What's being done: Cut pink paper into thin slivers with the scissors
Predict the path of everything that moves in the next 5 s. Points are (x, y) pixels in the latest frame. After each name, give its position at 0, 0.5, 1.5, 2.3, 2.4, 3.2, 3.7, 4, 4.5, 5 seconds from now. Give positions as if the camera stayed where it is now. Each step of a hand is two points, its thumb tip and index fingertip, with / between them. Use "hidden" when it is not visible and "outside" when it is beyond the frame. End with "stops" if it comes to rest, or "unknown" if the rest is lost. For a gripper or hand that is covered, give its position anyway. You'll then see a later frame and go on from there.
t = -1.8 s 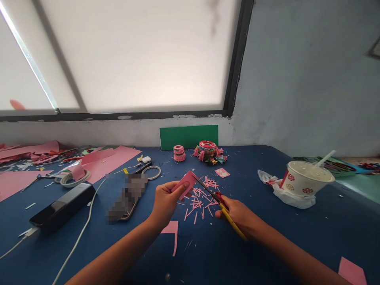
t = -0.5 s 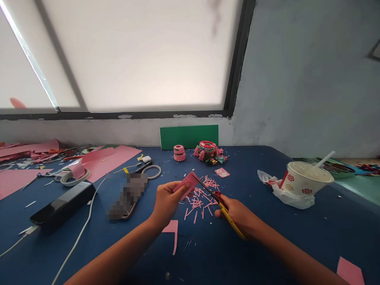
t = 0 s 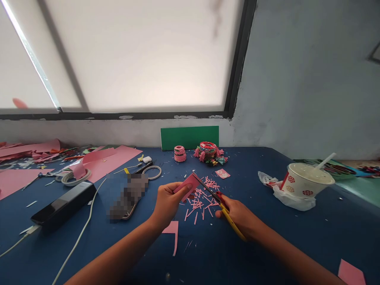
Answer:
left hand: (192, 184)/(195, 190) (193, 184)/(195, 189) (194, 184)/(195, 189) (193, 184)/(195, 190) (194, 185)/(197, 192) (187, 181)/(189, 183) (194, 185)/(195, 189) stops

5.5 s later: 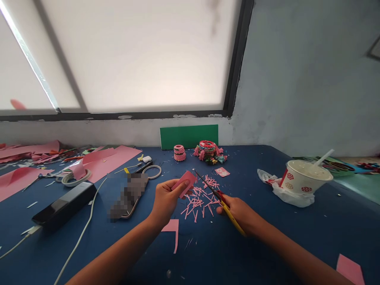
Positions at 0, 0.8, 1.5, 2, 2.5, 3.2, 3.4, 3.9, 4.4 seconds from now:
small piece of pink paper: (186, 182) (188, 185) (186, 183) (188, 187) (191, 189) (186, 186) (187, 187) (189, 189) (203, 206)
left hand: (190, 181)/(192, 185) (192, 183)/(195, 187) (190, 182)/(193, 185) (194, 185)/(196, 189) (197, 187)/(199, 192) (191, 183)/(193, 187) (192, 185)/(195, 188) (196, 186)/(198, 192) (213, 211)/(212, 215)

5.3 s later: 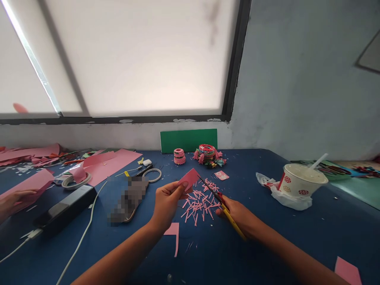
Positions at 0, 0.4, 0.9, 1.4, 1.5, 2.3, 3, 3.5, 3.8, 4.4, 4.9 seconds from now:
left hand: (188, 183)/(191, 182) (192, 186)/(194, 185) (187, 182)/(189, 180) (190, 184)/(192, 182) (188, 182)/(190, 181) (188, 181)/(189, 182) (186, 181)/(188, 182) (189, 183)/(191, 184) (190, 184)/(192, 184) (186, 181)/(188, 182) (191, 186)/(193, 192)
right hand: (212, 209)/(216, 208) (213, 205)/(222, 216) (211, 209)/(219, 210) (217, 202)/(223, 214) (216, 203)/(223, 211) (216, 206)/(222, 209) (214, 209)/(219, 207) (216, 206)/(220, 209) (213, 214)/(219, 212) (213, 211)/(221, 210) (216, 206)/(216, 215)

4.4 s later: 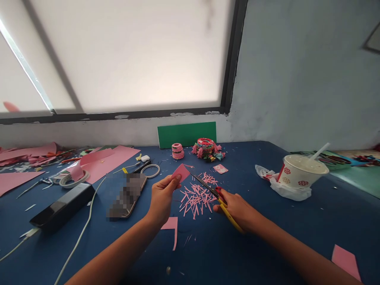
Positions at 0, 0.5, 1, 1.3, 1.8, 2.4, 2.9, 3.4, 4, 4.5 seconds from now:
small piece of pink paper: (180, 174) (187, 178) (181, 175) (182, 175) (185, 178) stops
left hand: (182, 177)/(184, 177) (188, 181)/(189, 187) (182, 177)/(184, 180) (183, 177)/(184, 182) (187, 180)/(189, 186) (187, 181)/(189, 189) (187, 180)/(188, 189) (189, 181)/(191, 184) stops

